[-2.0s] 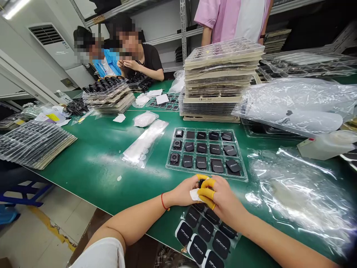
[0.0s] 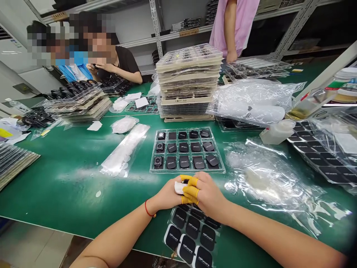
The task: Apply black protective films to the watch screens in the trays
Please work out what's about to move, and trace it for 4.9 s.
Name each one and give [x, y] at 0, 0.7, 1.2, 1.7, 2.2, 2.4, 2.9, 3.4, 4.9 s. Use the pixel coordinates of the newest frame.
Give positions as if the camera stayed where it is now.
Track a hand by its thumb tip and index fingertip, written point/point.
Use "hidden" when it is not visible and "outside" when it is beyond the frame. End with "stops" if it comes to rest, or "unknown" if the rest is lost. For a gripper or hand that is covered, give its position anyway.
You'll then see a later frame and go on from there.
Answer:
black square smartwatch body: [185, 183] [176, 174] [177, 172] [180, 173] [183, 177] [185, 181] stops
white cleaning cloth: [180, 188] [195, 163] stops
clear sheet of black films: [192, 232] [186, 216] [191, 209] [192, 218] [199, 221] stops
black protective film with logo: hidden hidden hidden [198, 182] [192, 178] [188, 181] stops
left hand: [195, 201]/[192, 185] [185, 180]/[180, 165] [185, 178]/[179, 163] [187, 180]/[181, 166] [191, 185]/[185, 169] [194, 191]/[188, 174] stops
right hand: [188, 189]/[184, 191] [195, 185]/[191, 181] [196, 176]/[193, 176] [190, 182]/[187, 182] [195, 172]/[197, 173] [192, 176]/[194, 175] [190, 180]/[191, 180] [190, 180]/[191, 180] [194, 176]/[190, 173]

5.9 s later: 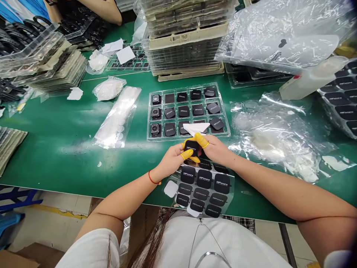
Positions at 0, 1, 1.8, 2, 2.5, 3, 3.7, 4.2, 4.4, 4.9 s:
black square smartwatch body: [191, 147] [193, 151] [167, 99] stops
black square smartwatch body: [156, 99] [156, 99] [156, 99] [156, 100] [174, 127] [189, 152] [186, 147] [183, 151] stops
white cleaning cloth: [196, 128] [196, 128] [196, 128] [196, 128] [196, 128] [196, 128] [196, 128] [181, 148] [180, 155] [180, 151]
clear sheet of black films: [202, 188] [202, 192] [189, 174] [188, 173] [186, 167] [195, 190] [193, 187] [193, 188] stops
black protective film with logo: [191, 147] [193, 151] [167, 99] stops
left hand: [198, 151]/[196, 152] [199, 152]/[196, 158] [175, 151]/[183, 136] [178, 149]/[183, 139] [180, 141]/[173, 124] [191, 153]/[196, 143] [193, 157]/[192, 141] [194, 161]/[192, 141] [193, 162]/[192, 143] [193, 160]/[191, 140]
right hand: [192, 138]/[196, 152] [186, 140]/[181, 146] [165, 93]/[165, 94] [158, 105]/[157, 100] [177, 121]/[169, 117] [189, 159]/[184, 155] [220, 117]/[217, 115] [185, 151]/[182, 151] [183, 155]/[180, 154] [185, 151]/[182, 151]

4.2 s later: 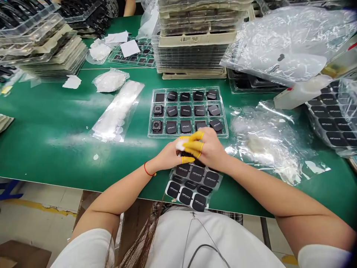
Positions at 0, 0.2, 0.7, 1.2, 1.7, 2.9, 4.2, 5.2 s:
black square smartwatch body: [185, 148] [186, 147] [184, 147] [180, 135] [174, 132] [189, 146] [159, 97] [160, 96]
black square smartwatch body: [158, 110] [158, 110] [158, 110] [158, 110] [158, 110] [158, 110] [158, 110] [184, 147]
white cleaning cloth: [181, 145] [180, 152] [180, 148] [196, 122] stops
clear sheet of black films: [192, 183] [190, 184] [190, 183] [195, 164] [193, 162] [190, 180] [185, 174] [194, 183]
black protective film with logo: hidden hidden hidden hidden [193, 139] [190, 146] [159, 97] [160, 96]
left hand: [195, 158]/[194, 139] [193, 159]/[193, 141] [194, 157]/[192, 138] [188, 146]/[182, 128] [183, 143]/[174, 123] [195, 156]/[192, 137] [184, 146]/[188, 135] [196, 152]/[191, 136]
right hand: [187, 147]/[184, 147] [185, 151]/[182, 150] [187, 148]/[185, 147] [205, 126]/[201, 125] [204, 135]/[200, 129] [191, 140]/[188, 139] [155, 92]/[160, 95] [195, 151]/[183, 152]

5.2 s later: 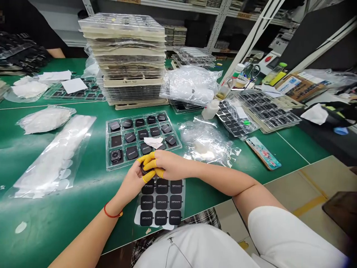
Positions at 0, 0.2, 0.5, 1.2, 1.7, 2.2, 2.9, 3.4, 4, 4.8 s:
black square smartwatch body: [147, 168] [154, 168] [151, 166] [145, 167] [143, 159] [135, 156] [138, 157] [151, 165] [151, 165] [114, 139]
white cleaning cloth: [153, 141] [153, 141] [153, 141] [141, 173] [151, 142] stops
clear sheet of black films: [161, 199] [165, 199] [163, 196] [159, 201] [160, 192] [157, 185] [161, 183] [160, 199] stops
black protective film with logo: hidden hidden hidden hidden hidden [156, 158] [156, 156] [151, 165] [151, 165] [114, 139]
left hand: [156, 169]/[151, 155] [161, 174]/[153, 153] [158, 170]/[154, 156] [156, 172]/[152, 158] [151, 164]/[143, 151] [143, 159]/[134, 148] [146, 161]/[138, 150] [156, 173]/[153, 156] [157, 173]/[153, 157] [152, 169]/[152, 161]
right hand: [155, 168]/[145, 173] [153, 167]/[150, 161] [166, 142]/[164, 142] [148, 171]/[145, 171] [156, 146]/[152, 145] [157, 157]/[155, 156] [159, 156]/[158, 155] [149, 160]/[152, 161] [151, 160]/[151, 161] [115, 133]/[113, 132]

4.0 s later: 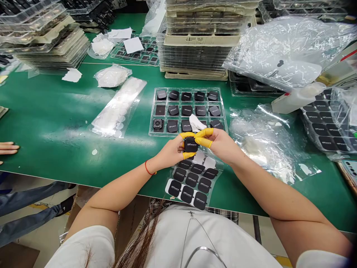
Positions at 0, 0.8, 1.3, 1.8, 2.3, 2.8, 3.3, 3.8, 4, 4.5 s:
black square smartwatch body: [190, 144] [159, 108] stops
black square smartwatch body: [158, 124] [158, 124] [157, 125] [187, 124] [188, 147] [187, 144] [188, 147] [186, 138] stops
white cleaning cloth: [196, 122] [196, 122] [196, 122] [196, 122] [196, 122] [196, 122] [186, 138] [192, 124] stops
black protective film with logo: [191, 144] [159, 108] stops
left hand: [196, 155]/[195, 137] [190, 148]/[190, 140] [192, 153]/[195, 142] [189, 140]/[188, 132] [196, 155]/[192, 132] [193, 153]/[191, 137] [195, 155]/[192, 138] [193, 149]/[189, 132] [192, 148]/[189, 131] [191, 146]/[187, 130]
right hand: [194, 139]/[193, 140] [161, 101]/[159, 100] [158, 125]/[159, 122] [182, 129]/[179, 126] [189, 145]/[185, 146] [211, 117]/[211, 113] [189, 144]/[184, 144] [196, 132]/[193, 128] [194, 143]/[190, 139] [192, 144]/[190, 145]

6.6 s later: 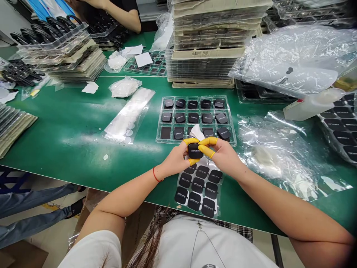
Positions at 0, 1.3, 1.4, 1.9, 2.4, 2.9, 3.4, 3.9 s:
black square smartwatch body: [194, 150] [199, 156] [199, 155] [198, 153] [183, 125] [165, 133] stops
white cleaning cloth: [197, 132] [197, 132] [197, 132] [197, 132] [197, 132] [191, 128] [280, 106] [277, 114]
clear sheet of black films: [198, 185] [201, 191] [201, 190] [201, 192] [195, 187] [196, 188] [190, 181] [169, 182]
black protective film with logo: [195, 150] [199, 155] [200, 154] [198, 153] [183, 125] [165, 133] stops
left hand: [200, 159]/[198, 142] [202, 165]/[203, 152] [203, 167]/[204, 151] [204, 160]/[203, 147] [192, 144]/[194, 144] [194, 150]/[196, 146] [187, 138]/[190, 136] [163, 142]/[162, 137]
right hand: [198, 147]/[197, 148] [193, 155]/[188, 148] [194, 153]/[188, 149] [196, 146]/[190, 147] [184, 121]/[182, 118] [185, 131]/[187, 129] [278, 103]/[286, 93] [229, 125]/[232, 127]

